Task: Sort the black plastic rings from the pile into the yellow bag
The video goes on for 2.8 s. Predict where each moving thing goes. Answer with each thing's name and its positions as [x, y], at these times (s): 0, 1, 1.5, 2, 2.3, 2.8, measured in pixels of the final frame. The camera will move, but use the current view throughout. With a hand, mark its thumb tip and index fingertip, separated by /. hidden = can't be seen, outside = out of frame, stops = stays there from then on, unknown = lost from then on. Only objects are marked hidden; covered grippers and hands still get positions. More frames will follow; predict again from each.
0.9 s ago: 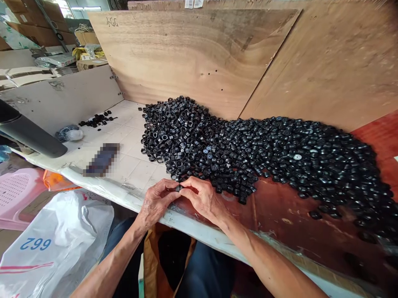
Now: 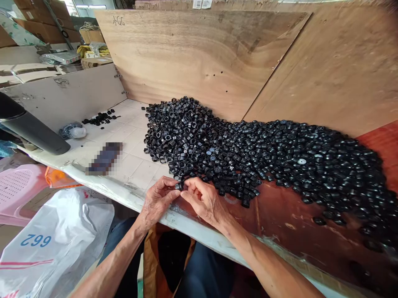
black plastic ring: [180, 186] [186, 203] hidden hidden hidden hidden
left hand: [180, 191]/[176, 186] [183, 209]/[184, 206] [180, 187]/[181, 178] [180, 192]/[185, 185] [183, 193]/[185, 183] [182, 193]/[182, 183]
right hand: [183, 191]/[188, 200] [196, 205]/[199, 212] [218, 194]/[218, 188] [217, 198]/[220, 201] [207, 197]/[210, 197] [188, 190]/[185, 187]

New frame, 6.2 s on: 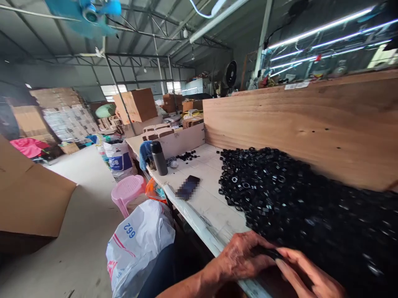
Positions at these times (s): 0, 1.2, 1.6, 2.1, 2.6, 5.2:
black plastic ring: hidden [282, 255] [282, 255] [276, 251] [273, 247] hidden
left hand: [276, 262]/[272, 245] [285, 273]/[265, 274] [274, 260]/[274, 249] [277, 258]/[285, 251] [275, 253]/[274, 247] [276, 264]/[271, 245]
right hand: [275, 255]/[271, 246] [325, 251]/[332, 263] [302, 262]/[297, 256] [284, 260]/[278, 243] [283, 256]/[283, 251] unknown

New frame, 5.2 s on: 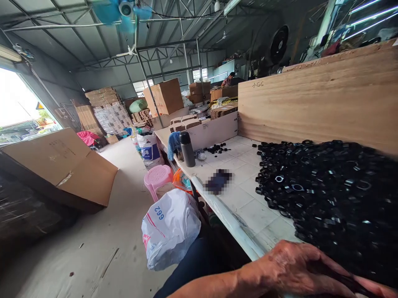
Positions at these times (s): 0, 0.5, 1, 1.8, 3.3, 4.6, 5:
black plastic ring: hidden [339, 263] [349, 280] [349, 270] hidden hidden hidden
black plastic ring: hidden hidden hidden hidden hidden [343, 274] [354, 279]
left hand: outside/[345, 273] [357, 287]/[343, 270] [356, 289]/[353, 279] [350, 277]/[339, 265] [332, 271]/[330, 278] [336, 279]/[348, 272] [354, 288]/[345, 270]

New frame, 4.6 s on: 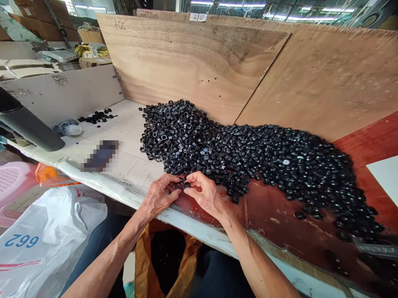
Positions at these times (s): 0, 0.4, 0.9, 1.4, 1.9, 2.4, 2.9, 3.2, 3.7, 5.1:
black plastic cap: hidden hidden hidden hidden hidden [183, 201] [187, 179] [184, 178] hidden hidden
right hand: [186, 189]/[184, 181] [185, 188]/[183, 185] [183, 187]/[183, 182] [184, 186]/[183, 194] [184, 186]/[185, 193] [188, 202]/[187, 200] [185, 182]/[181, 177] [182, 183]/[182, 176] [181, 183]/[178, 180] [182, 179]/[185, 193]

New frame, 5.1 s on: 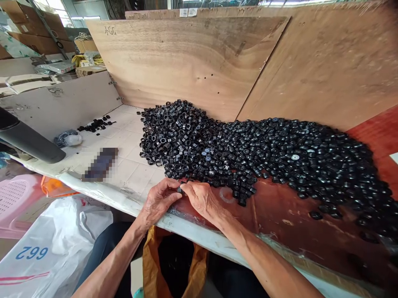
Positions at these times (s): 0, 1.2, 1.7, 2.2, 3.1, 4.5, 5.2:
black plastic ring: [180, 190] [179, 186] [182, 204] [174, 245] hidden hidden hidden
left hand: [181, 194]/[179, 190] [180, 192]/[178, 185] [180, 208]/[182, 203] [172, 253]/[178, 247] [186, 192]/[185, 174] [190, 204]/[192, 198] [189, 215]/[191, 207]
right hand: [183, 184]/[187, 199] [182, 189]/[182, 191] [184, 201]/[185, 206] [176, 240]/[179, 248] [189, 196]/[187, 194] [201, 210]/[198, 203] [195, 212]/[194, 203]

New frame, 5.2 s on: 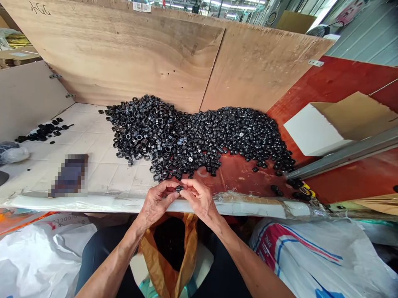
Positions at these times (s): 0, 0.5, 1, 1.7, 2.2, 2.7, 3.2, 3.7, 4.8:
black plastic ring: [178, 189] [180, 190] [176, 190] [177, 190] [179, 206] [179, 211] [178, 215] hidden hidden
left hand: [179, 194]/[179, 188] [177, 195]/[179, 189] [176, 194]/[177, 189] [175, 194]/[177, 190] [178, 211]/[180, 204] [178, 217]/[179, 210] [176, 220]/[178, 214] [165, 204]/[163, 198] [164, 192]/[166, 187]
right hand: [182, 191]/[180, 184] [183, 192]/[180, 193] [183, 190]/[183, 199] [181, 191]/[180, 192] [185, 203]/[183, 207] [183, 211]/[182, 213] [181, 216]/[181, 220] [187, 195]/[186, 193] [172, 188]/[170, 184]

